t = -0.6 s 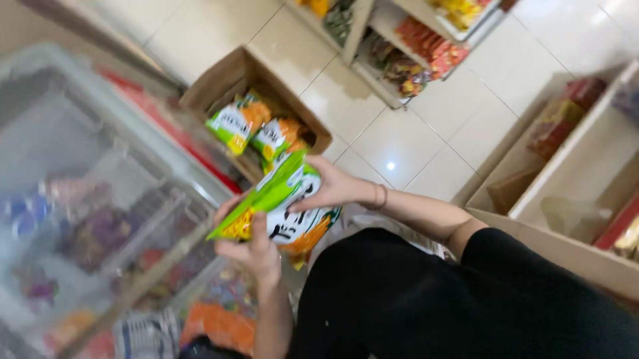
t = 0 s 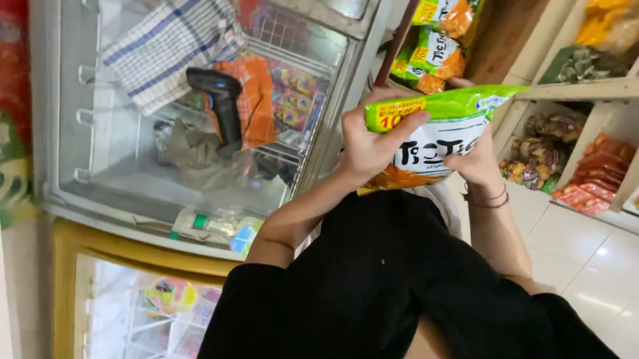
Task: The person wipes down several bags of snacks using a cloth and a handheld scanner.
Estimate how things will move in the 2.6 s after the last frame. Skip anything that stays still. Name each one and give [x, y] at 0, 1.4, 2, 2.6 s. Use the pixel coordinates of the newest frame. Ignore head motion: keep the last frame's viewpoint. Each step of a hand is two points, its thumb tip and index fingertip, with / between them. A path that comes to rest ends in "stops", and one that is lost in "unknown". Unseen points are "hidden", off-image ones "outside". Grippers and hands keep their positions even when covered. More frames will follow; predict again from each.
green and white Tic Tic snack bag: [429, 137] [350, 66] [315, 83] [262, 88]
gray-green cloth: [195, 158] [266, 112] [231, 126] [257, 109]
left hand: [424, 117]/[414, 100] [311, 117]/[242, 100] [303, 119]/[227, 104] [297, 114]/[254, 84]
right hand: [464, 136]/[464, 87] [343, 80]/[349, 35] [318, 103]/[308, 60] [302, 93]/[282, 70]

